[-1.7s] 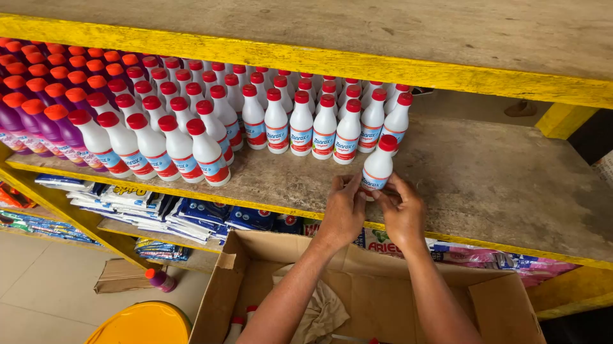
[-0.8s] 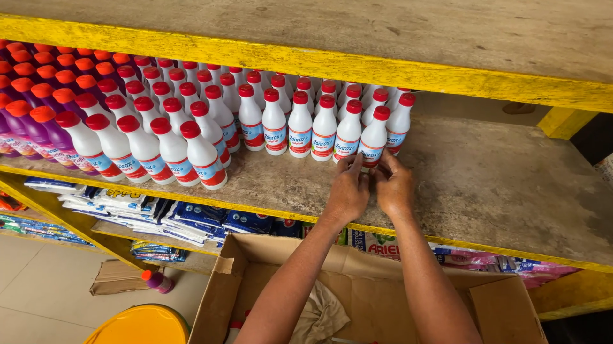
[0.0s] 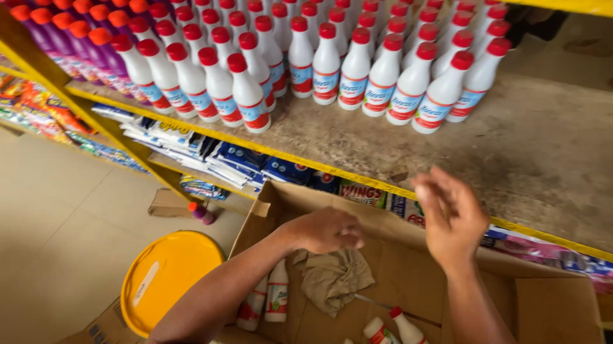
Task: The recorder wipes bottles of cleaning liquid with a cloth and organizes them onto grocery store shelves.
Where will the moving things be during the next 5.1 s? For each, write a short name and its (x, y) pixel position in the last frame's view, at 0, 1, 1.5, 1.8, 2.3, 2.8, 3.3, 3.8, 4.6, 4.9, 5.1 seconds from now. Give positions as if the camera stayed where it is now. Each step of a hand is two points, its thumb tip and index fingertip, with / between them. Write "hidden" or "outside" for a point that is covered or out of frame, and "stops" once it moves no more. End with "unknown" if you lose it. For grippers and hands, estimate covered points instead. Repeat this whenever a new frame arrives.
white bleach bottle with red cap: (277, 292) (366, 257) (383, 237) (374, 228) (370, 229) (359, 236) (354, 234) (348, 235) (346, 252) (336, 247) (338, 246)
off-white wiping cloth: (333, 277) (333, 277) (325, 256) (340, 255) (351, 257) (337, 262) (330, 258) (326, 250) (320, 259) (310, 254) (314, 250)
left hand: (359, 245)/(352, 243) (359, 226)/(353, 199) (332, 279)/(350, 260) (346, 221)/(358, 218) (339, 217)/(368, 235) (355, 232)/(359, 227) (351, 220)/(359, 217) (358, 228)/(355, 219) (337, 209)/(350, 227) (305, 199)/(335, 212) (307, 206)/(339, 220)
right hand: (421, 192)/(436, 173) (356, 273)/(359, 255) (370, 253)/(380, 222) (361, 254)/(371, 229) (376, 254)/(381, 229) (354, 264)/(370, 235) (349, 261)/(367, 235) (347, 268)/(361, 242) (360, 264)/(347, 249) (348, 284)/(343, 253) (343, 273)/(343, 251)

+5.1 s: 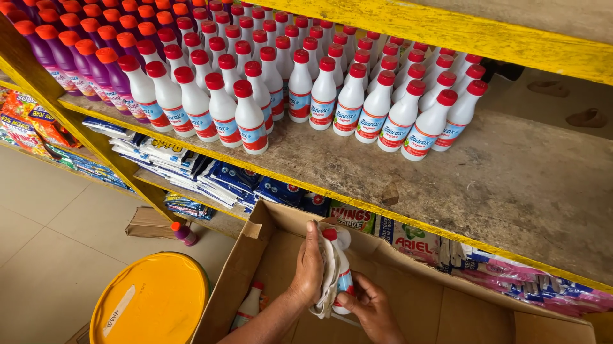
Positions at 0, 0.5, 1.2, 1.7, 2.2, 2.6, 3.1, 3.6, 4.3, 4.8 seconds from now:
white bleach bottle with red cap: (338, 270) (356, 255) (376, 254) (378, 249) (369, 264) (363, 274) (384, 267) (380, 268) (366, 267) (366, 266)
off-white wiping cloth: (328, 274) (343, 273) (347, 283) (351, 284) (347, 303) (337, 306) (345, 289) (346, 289) (349, 264) (344, 265)
left hand: (307, 229)/(338, 243) (340, 246)/(347, 218) (355, 252)/(357, 265) (370, 270)/(362, 239) (348, 247)/(366, 263) (350, 252)/(361, 267) (353, 257)/(361, 262) (349, 255)/(365, 258) (360, 262)/(358, 247) (357, 260)/(364, 257)
right hand: (341, 299)/(340, 275) (356, 286)/(357, 260) (365, 292)/(373, 261) (368, 290)/(375, 261) (361, 289)/(391, 255) (357, 295)/(376, 268) (365, 288)/(390, 264) (363, 292)/(386, 263) (364, 296)/(369, 266) (365, 292)/(369, 266)

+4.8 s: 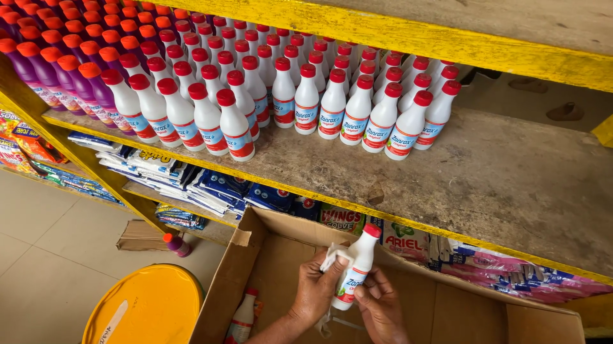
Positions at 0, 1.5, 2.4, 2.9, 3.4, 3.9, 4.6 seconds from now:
white bleach bottle with red cap: (355, 267) (387, 259) (446, 162) (441, 143) (439, 137) stops
off-white wiping cloth: (334, 268) (342, 293) (351, 307) stops
left hand: (346, 261)/(352, 258) (365, 304)/(354, 261) (425, 204)/(426, 175) (426, 184)/(424, 153) (428, 179)/(423, 152) (428, 178)/(422, 151) (294, 297)/(290, 292)
right hand: (357, 292)/(360, 266) (385, 289)/(401, 263) (436, 196)/(454, 170) (435, 178)/(450, 147) (435, 182)/(448, 151) (433, 181)/(446, 151) (373, 249)/(377, 231)

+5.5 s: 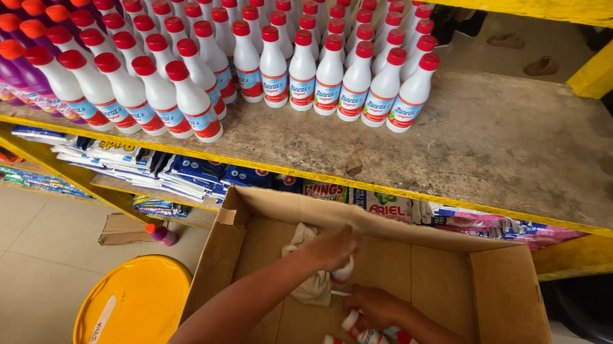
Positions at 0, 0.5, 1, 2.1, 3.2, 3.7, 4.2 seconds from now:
off-white wiping cloth: (307, 270) (307, 270) (278, 258) hidden (269, 202) hidden hidden
white bleach bottle with red cap: hidden hidden hidden (349, 269) (353, 234) (339, 247) (371, 238)
white bleach bottle with red cap: (342, 267) (338, 240) (338, 240) hidden hidden hidden hidden
white bleach bottle with red cap: (365, 332) (326, 297) stops
right hand: (358, 329)/(352, 315) (417, 334)/(412, 318) unknown

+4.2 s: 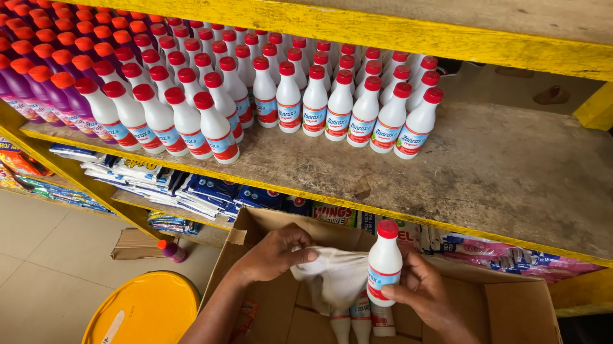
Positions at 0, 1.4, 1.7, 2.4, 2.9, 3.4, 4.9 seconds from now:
off-white wiping cloth: (334, 275) (310, 277) (310, 270) (318, 256) (331, 252) (333, 258) (321, 294)
white bleach bottle with red cap: (384, 264) (329, 270) (325, 268) (327, 275) (329, 271) (327, 277) (348, 270)
left hand: (315, 256)/(305, 256) (320, 243)/(335, 247) (309, 233)/(318, 244) (318, 243)/(330, 250) (328, 251)/(336, 248) (334, 260)/(339, 253) (329, 256)/(337, 263)
right hand: (385, 294)/(384, 253) (339, 284)/(330, 263) (339, 277)/(335, 263) (332, 288)/(334, 270) (341, 280)/(337, 270) (327, 302)/(326, 273) (335, 292)/(356, 264)

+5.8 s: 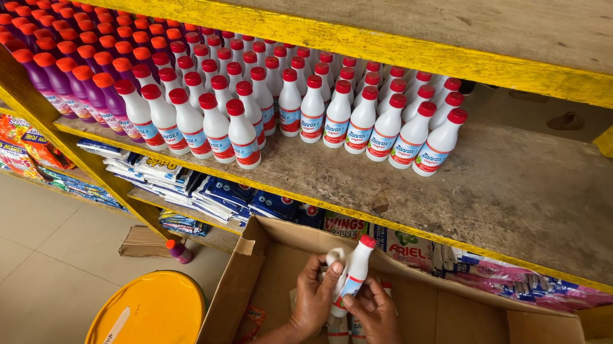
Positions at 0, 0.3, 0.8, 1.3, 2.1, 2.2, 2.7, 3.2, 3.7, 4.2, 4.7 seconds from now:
off-white wiping cloth: (333, 263) (352, 262) (338, 280) (353, 264) (333, 255) (334, 255) (343, 256) (333, 250) (338, 255) (349, 268) (346, 264)
white bleach bottle with red cap: (353, 275) (366, 268) (359, 269) (353, 268) (336, 284) (335, 287) (338, 285) (335, 281) (335, 283) (354, 268) (364, 271)
left hand: (340, 267)/(340, 263) (352, 280)/(355, 261) (343, 264)/(356, 266) (346, 272)/(349, 261) (337, 256)/(344, 266) (338, 257)/(345, 263) (342, 259)/(349, 259) (333, 249)/(342, 248) (333, 247)/(344, 257) (355, 281)/(350, 244) (351, 270)/(357, 267)
right hand: (347, 302)/(352, 275) (358, 294)/(365, 271) (356, 295)/(363, 269) (346, 300)/(350, 276) (338, 313)/(339, 284) (338, 314)/(337, 284) (339, 311)/(344, 284) (343, 310)/(343, 284) (340, 311)/(343, 291) (357, 300)/(359, 279) (357, 300)/(365, 272)

